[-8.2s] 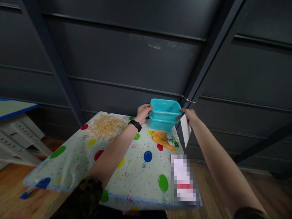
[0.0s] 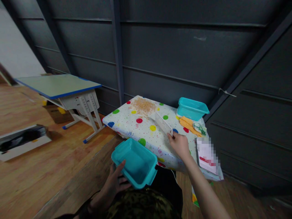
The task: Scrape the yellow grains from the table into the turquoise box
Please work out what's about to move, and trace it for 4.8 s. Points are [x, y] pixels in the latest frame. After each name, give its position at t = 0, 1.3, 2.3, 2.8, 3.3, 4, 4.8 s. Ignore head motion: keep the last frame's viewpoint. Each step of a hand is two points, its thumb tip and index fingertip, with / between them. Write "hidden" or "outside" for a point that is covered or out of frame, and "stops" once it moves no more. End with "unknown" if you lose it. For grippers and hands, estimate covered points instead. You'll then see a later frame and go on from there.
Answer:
turquoise plastic box: [135, 162] [127, 154] [123, 154] [122, 155] [122, 155] [123, 156] [122, 154]
white slotted scraper: [163, 124] [141, 131] [152, 116] [147, 117] [147, 116] [147, 105] [143, 113]
left hand: [126, 159]/[120, 160] [119, 153]/[110, 153] [115, 154]/[108, 153] [115, 153]/[109, 153] [115, 155]/[108, 153] [115, 154]/[108, 154] [114, 153]/[106, 153]
right hand: [168, 135]/[168, 140] [147, 141]/[152, 152] [159, 123]/[158, 126] [157, 123]/[154, 123] [157, 122]/[153, 120] [156, 111]/[154, 108] [152, 118]/[147, 115]

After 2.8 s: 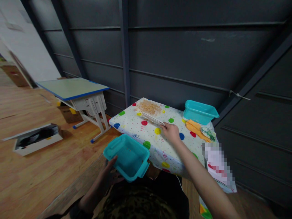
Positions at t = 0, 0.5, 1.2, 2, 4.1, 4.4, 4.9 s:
white slotted scraper: [152, 119] [152, 118] [152, 107] [148, 115] [157, 113] [155, 120] [158, 121]
right hand: [162, 126]/[159, 126] [162, 125]/[158, 123] [161, 114]/[159, 110] [158, 120]/[152, 117] [164, 120]/[162, 120] [165, 127]/[161, 124] [166, 129]/[163, 126]

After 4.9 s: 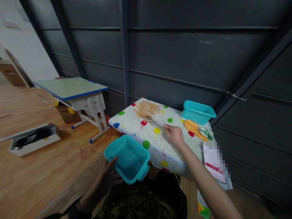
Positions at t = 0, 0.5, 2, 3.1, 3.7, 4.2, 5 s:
white slotted scraper: [157, 120] [154, 124] [151, 124] [149, 127] [150, 127] [153, 134] [150, 131]
right hand: [165, 129]/[162, 126] [163, 132]/[159, 129] [159, 132]/[155, 131] [157, 134]/[154, 135] [155, 135]/[161, 145] [159, 143]/[164, 155] [156, 139]/[160, 149]

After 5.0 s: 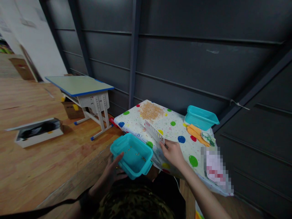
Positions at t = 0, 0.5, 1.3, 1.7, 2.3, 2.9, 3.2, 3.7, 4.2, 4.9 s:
white slotted scraper: [154, 133] [152, 133] [154, 119] [150, 120] [148, 123] [147, 122] [147, 122] [150, 119] [155, 128] [151, 130]
right hand: [160, 140]/[162, 150] [159, 140]/[161, 151] [161, 127]/[158, 127] [159, 128]/[154, 125] [157, 128]/[152, 125] [155, 127]/[151, 125] [156, 128]/[151, 125] [158, 127]/[155, 128] [164, 136]/[160, 137] [159, 138]/[156, 137]

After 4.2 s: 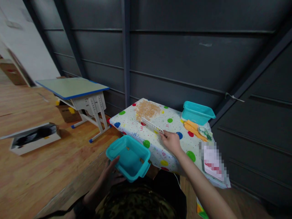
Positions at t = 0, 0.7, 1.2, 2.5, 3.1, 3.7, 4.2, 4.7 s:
turquoise plastic box: [128, 158] [127, 154] [127, 153] [129, 154] [124, 153] stops
white slotted scraper: [152, 127] [148, 128] [143, 135] [154, 121] [142, 115] [142, 118] [139, 118] [139, 120]
left hand: [120, 155]/[115, 155] [119, 153]/[115, 151] [119, 152]/[114, 151] [121, 152]/[116, 151] [117, 151]/[111, 151] [117, 150]/[112, 150] stops
right hand: [161, 134]/[158, 135] [157, 135]/[153, 135] [153, 138]/[158, 147] [157, 129]/[161, 139] [151, 122]/[148, 122] [150, 123]/[146, 120] stops

